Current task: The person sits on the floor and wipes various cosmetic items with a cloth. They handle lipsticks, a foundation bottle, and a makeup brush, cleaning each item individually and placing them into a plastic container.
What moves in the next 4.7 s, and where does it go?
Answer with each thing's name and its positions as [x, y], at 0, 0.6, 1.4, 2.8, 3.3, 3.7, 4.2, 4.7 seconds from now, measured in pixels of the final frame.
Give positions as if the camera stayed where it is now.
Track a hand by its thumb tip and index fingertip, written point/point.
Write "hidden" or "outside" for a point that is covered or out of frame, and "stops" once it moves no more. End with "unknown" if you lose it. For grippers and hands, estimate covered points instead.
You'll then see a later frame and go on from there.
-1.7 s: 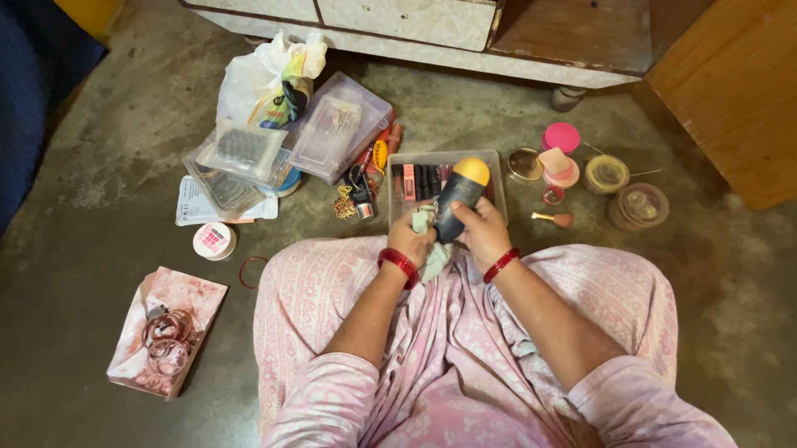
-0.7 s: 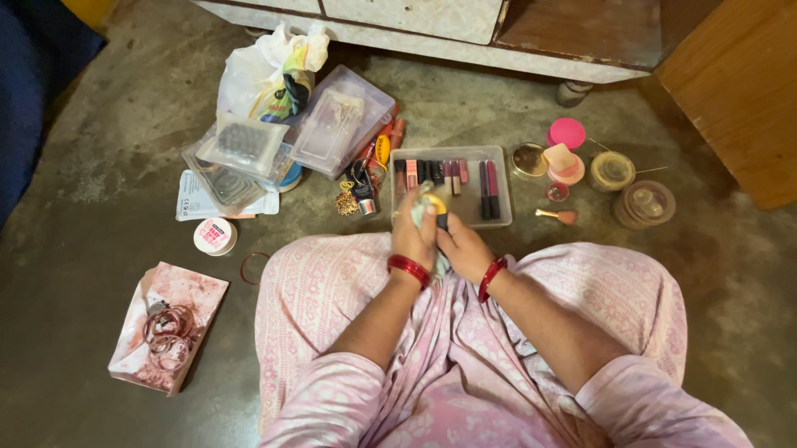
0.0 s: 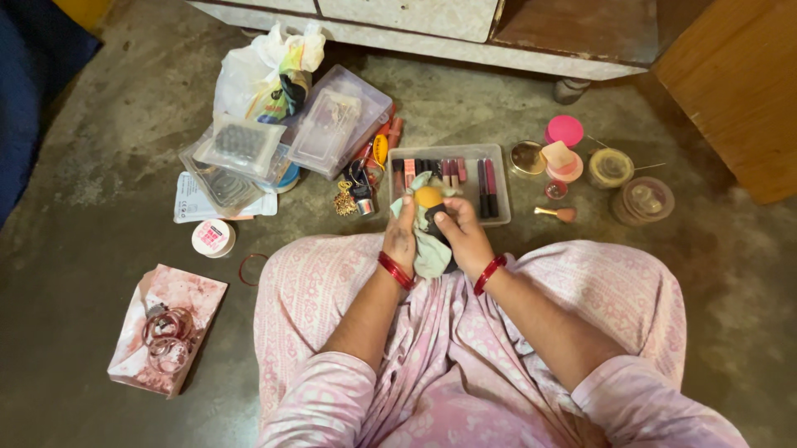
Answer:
pale green cloth: [428, 246] [425, 219] [435, 250] [431, 255] [411, 192] [415, 237] [415, 236] [425, 257]
black bottle with yellow cap: [433, 212] [423, 236] [437, 215] [450, 204] [446, 199] [442, 195] [432, 220] [426, 203]
left hand: [400, 199]/[426, 198] [378, 184]/[395, 193] [418, 197]/[419, 193] [439, 208]/[434, 213] [453, 219]/[442, 193] [389, 188]/[398, 196] [386, 187]/[396, 201] [416, 208]/[427, 219]
right hand: [439, 216]/[442, 204] [415, 248]/[415, 251] [444, 219]/[425, 209] [485, 185]/[468, 188] [445, 229]/[443, 223] [484, 191]/[480, 175] [441, 239]/[438, 212] [447, 215]/[448, 203]

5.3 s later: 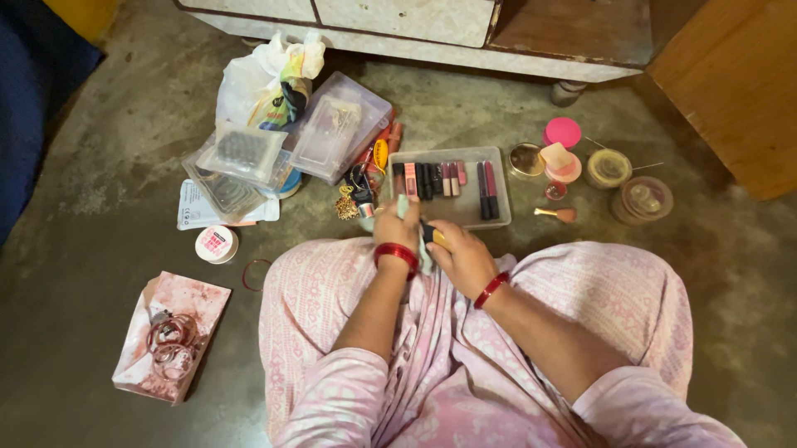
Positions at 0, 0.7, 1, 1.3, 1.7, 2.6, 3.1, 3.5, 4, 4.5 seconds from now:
pale green cloth: [421, 245] [416, 237] [428, 253] [447, 260] [418, 237] [411, 242] [430, 265] [445, 273] [358, 200] [339, 214]
black bottle with yellow cap: [425, 233] [412, 203] [412, 184] [472, 218] [469, 199] [421, 214] [436, 212] [478, 220] [460, 189] [422, 212]
left hand: [415, 200]/[410, 210] [389, 195]/[409, 192] [427, 208]/[427, 201] [451, 219]/[444, 223] [393, 201]/[399, 195] [379, 197]/[399, 206] [446, 225]/[446, 218] [475, 250]/[466, 241] [360, 183]/[343, 172] [352, 212]/[340, 211]
right hand: [433, 249]/[435, 227] [438, 238]/[437, 206] [447, 223]/[449, 197] [474, 200]/[477, 187] [495, 193]/[500, 189] [437, 243]/[435, 223] [464, 214]/[469, 205] [483, 195]/[490, 191] [486, 183]/[489, 182] [454, 222]/[459, 213]

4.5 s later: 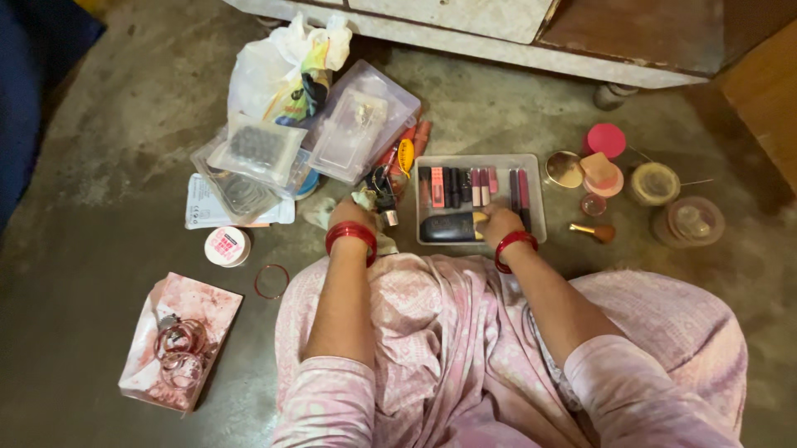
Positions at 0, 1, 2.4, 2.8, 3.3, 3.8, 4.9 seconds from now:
pale green cloth: [355, 214] [357, 228] [382, 211] [444, 185] [427, 236] [420, 235] [428, 230]
black bottle with yellow cap: [452, 228] [440, 211] [458, 237] stops
black and red cosmetic tube: [386, 202] [386, 202] [484, 193] [469, 196] [450, 199] [430, 221] [479, 207]
left hand: [370, 212]/[357, 210] [348, 212]/[331, 205] [378, 182]/[368, 174] [487, 229]/[485, 200] [405, 186]/[413, 184] [397, 185]/[402, 182] [413, 189]/[420, 205]
right hand: [477, 226]/[482, 216] [460, 232]/[470, 206] [519, 207]/[509, 204] [477, 225]/[465, 211] [477, 229]/[464, 216] [450, 244]/[443, 241] [489, 210]/[483, 209]

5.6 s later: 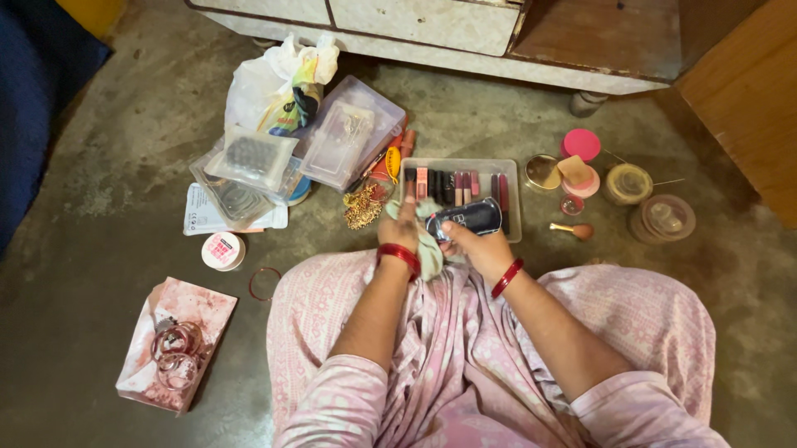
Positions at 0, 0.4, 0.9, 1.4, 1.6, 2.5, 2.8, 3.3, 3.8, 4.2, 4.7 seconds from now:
pale green cloth: [426, 244] [438, 256] [438, 257] [348, 225] [366, 223] [374, 225] [374, 225] [406, 233] [406, 227] stops
black and red cosmetic tube: [467, 220] [479, 213] [483, 212] [490, 199] [443, 223] [432, 235] [449, 235] stops
gold-handled makeup brush: [573, 230] [573, 230] [573, 230] [573, 230] [573, 230] [573, 230] [573, 230] [573, 230] [550, 206] [532, 188] [537, 209]
left hand: [409, 199]/[416, 214] [420, 199]/[434, 212] [431, 199]/[431, 220] [329, 190]/[328, 190] [344, 198]/[350, 205] [357, 195]/[353, 193] [360, 196]/[357, 193] [396, 204]/[392, 196] [390, 216]/[398, 212] [391, 213]/[395, 205] [396, 212]/[397, 205]
right hand: [448, 227]/[443, 226] [454, 219]/[451, 215] [466, 212]/[455, 222] [486, 199]/[486, 205] [456, 222]/[454, 213] [458, 230]/[453, 228] [494, 192]/[489, 182] [574, 216]/[577, 213] [551, 227]/[551, 220] [537, 192]/[541, 178] [526, 205]/[527, 200]

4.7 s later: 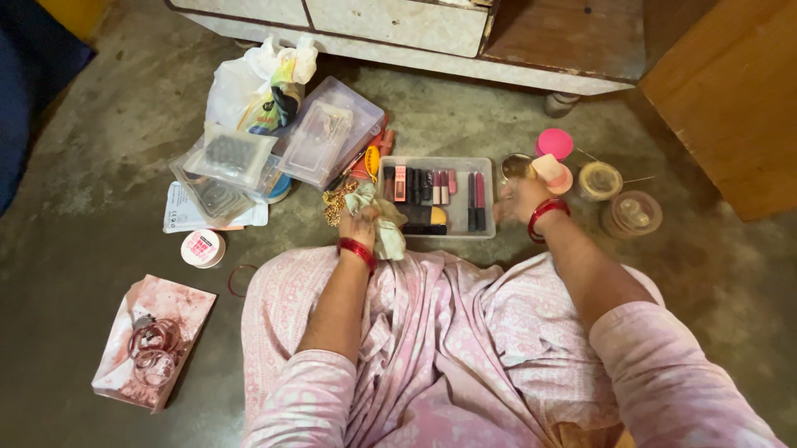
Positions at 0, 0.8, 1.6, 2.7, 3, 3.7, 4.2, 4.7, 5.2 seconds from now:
pale green cloth: [382, 221] [413, 224] [398, 216] [417, 233] [417, 242] [412, 238] [425, 241] [429, 243] [435, 242]
gold-handled makeup brush: [507, 203] [441, 193] [420, 198] [431, 209] [424, 211] [423, 218] [419, 215] [424, 194] [432, 202]
left hand: [373, 207]/[374, 200] [413, 206]/[417, 198] [372, 189]/[393, 194] [433, 217]/[429, 209] [411, 197]/[418, 198] [393, 191]/[406, 201] [413, 201]/[410, 204] [417, 204]/[424, 200] [437, 216]/[431, 210]
right hand: [500, 201]/[500, 196] [459, 204]/[459, 194] [431, 210]/[432, 195] [435, 220]/[436, 205] [433, 218]/[434, 204] [432, 218]/[430, 205] [430, 220]/[436, 218] [433, 216]/[433, 205] [441, 205]/[439, 188]

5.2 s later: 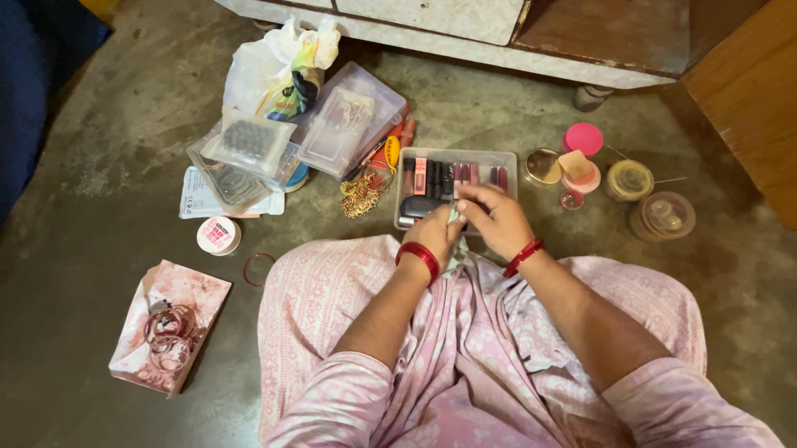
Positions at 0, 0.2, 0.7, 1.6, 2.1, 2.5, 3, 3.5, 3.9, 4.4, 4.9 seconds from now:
pale green cloth: [456, 243] [451, 249] [353, 190] [359, 203] [359, 212] [380, 210] [370, 199] [371, 202] [391, 198] [447, 197] [445, 227]
gold-handled makeup brush: [456, 203] [459, 211] [489, 181] [413, 212] [419, 210] stops
small round clear pot of pink makeup: [572, 199] [572, 199] [572, 199] [572, 199] [572, 199] [572, 199] [566, 187] [560, 175] [523, 171] hidden hidden
left hand: [459, 216]/[452, 209] [450, 206]/[446, 215] [345, 183]/[336, 166] [342, 184]/[340, 175] [344, 194]/[344, 178] [364, 193]/[362, 181] [355, 176]/[354, 167] [357, 181]/[355, 171] [384, 182]/[381, 172] [454, 214]/[453, 201] [449, 216]/[436, 218]
right hand: [465, 205]/[463, 187] [464, 202]/[460, 201] [500, 177]/[505, 168] [432, 218]/[425, 217] [486, 185]/[483, 178] [606, 176]/[610, 179] [558, 200]/[570, 196] [553, 178]/[559, 172] [531, 174]/[522, 167] [447, 227]/[445, 221] [439, 248]/[437, 234]

